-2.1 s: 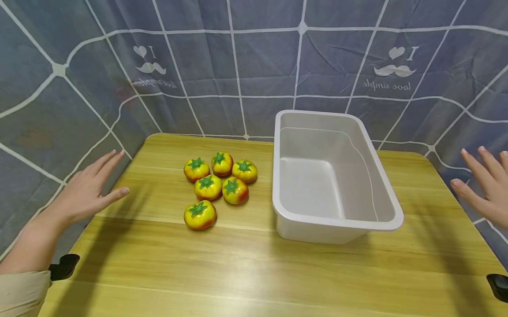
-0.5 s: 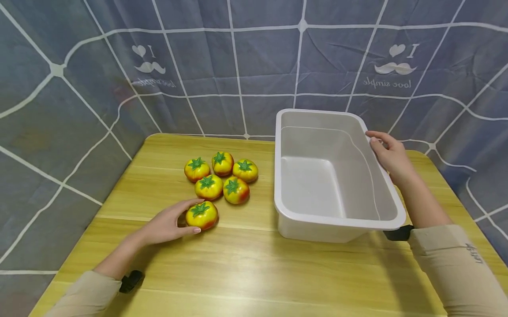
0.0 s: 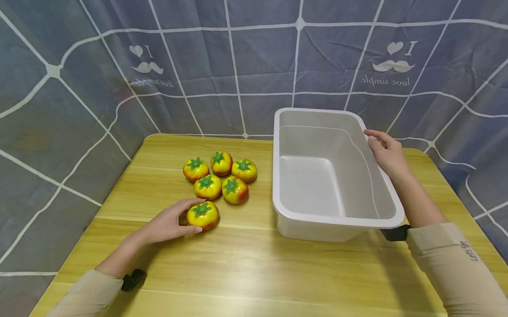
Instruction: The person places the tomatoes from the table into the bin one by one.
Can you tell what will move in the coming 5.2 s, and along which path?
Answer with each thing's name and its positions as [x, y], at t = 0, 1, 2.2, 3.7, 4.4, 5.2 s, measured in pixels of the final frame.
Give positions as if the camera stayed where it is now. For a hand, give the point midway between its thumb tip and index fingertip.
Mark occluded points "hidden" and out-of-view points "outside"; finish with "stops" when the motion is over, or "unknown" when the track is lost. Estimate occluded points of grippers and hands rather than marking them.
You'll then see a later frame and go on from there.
yellow-red tomato: [203, 216] [213, 217] [234, 168] [298, 133] [307, 138] [306, 143]
left hand: [201, 215] [212, 217] [232, 168] [292, 131] [300, 137] [298, 139]

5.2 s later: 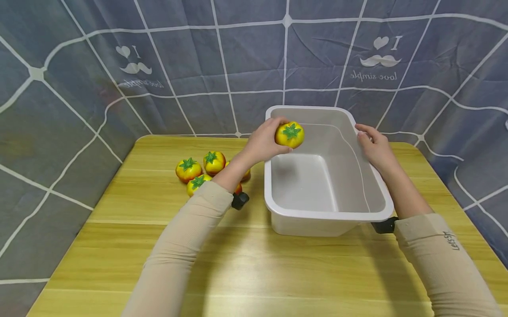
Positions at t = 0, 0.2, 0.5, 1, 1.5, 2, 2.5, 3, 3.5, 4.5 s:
yellow-red tomato: [290, 135] [287, 157] stops
yellow-red tomato: [189, 171] [189, 171] [189, 171] [189, 171] [189, 171] [189, 170] [189, 167] [186, 162] [190, 153] [223, 140]
left hand: [289, 135] [288, 133] [272, 128] [214, 134] [185, 153] [186, 162] [185, 162] [183, 157] [188, 147] [224, 134]

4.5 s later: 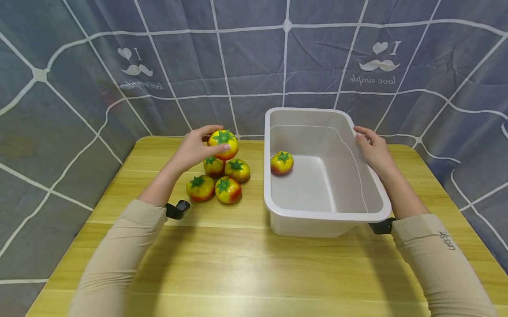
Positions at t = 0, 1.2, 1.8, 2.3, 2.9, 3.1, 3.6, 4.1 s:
yellow-red tomato: [223, 144] [263, 138] [279, 139] [286, 152] [287, 150] [312, 205] stops
left hand: [224, 137] [264, 130] [280, 130] [291, 148] [290, 145] [287, 143] [270, 139] [226, 142]

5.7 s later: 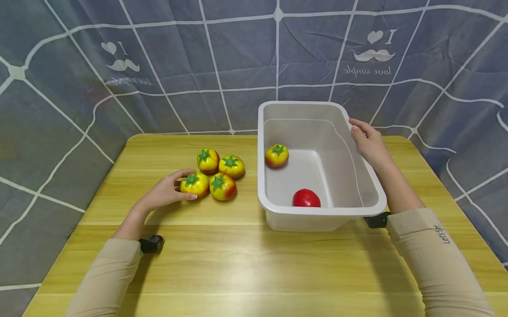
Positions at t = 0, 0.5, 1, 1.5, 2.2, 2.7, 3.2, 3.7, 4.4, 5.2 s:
yellow-red tomato: [194, 185] [194, 186] [191, 181] [193, 175] [199, 164] [205, 156] [213, 147] [221, 143] [238, 132] [275, 131]
left hand: [193, 184] [192, 184] [190, 179] [192, 173] [198, 161] [204, 155] [213, 145] [221, 141] [238, 130] [275, 130]

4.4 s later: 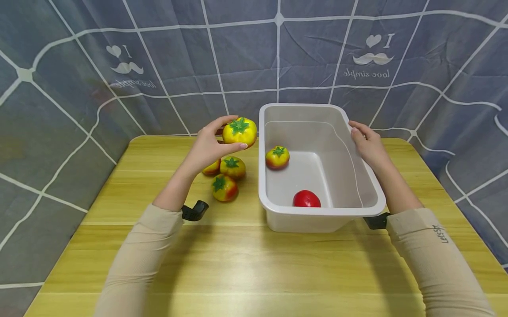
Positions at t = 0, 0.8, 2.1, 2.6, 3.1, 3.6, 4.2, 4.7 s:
yellow-red tomato: [240, 133] [276, 133] [302, 174] stops
left hand: [240, 131] [275, 132] [281, 141] [262, 138] [223, 139] [208, 147] [206, 154] [205, 157]

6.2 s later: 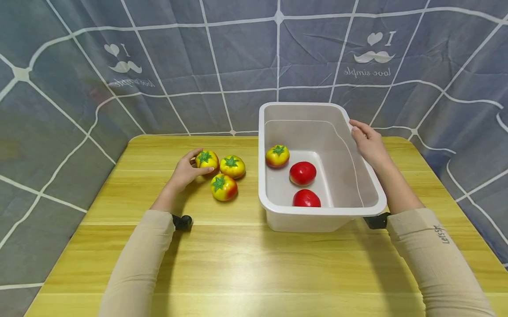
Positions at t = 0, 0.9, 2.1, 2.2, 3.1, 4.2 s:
yellow-red tomato: [207, 161] [207, 158] [224, 146] [227, 145] [243, 137] [267, 134]
left hand: [204, 158] [204, 154] [224, 142] [227, 141] [245, 134] [268, 128]

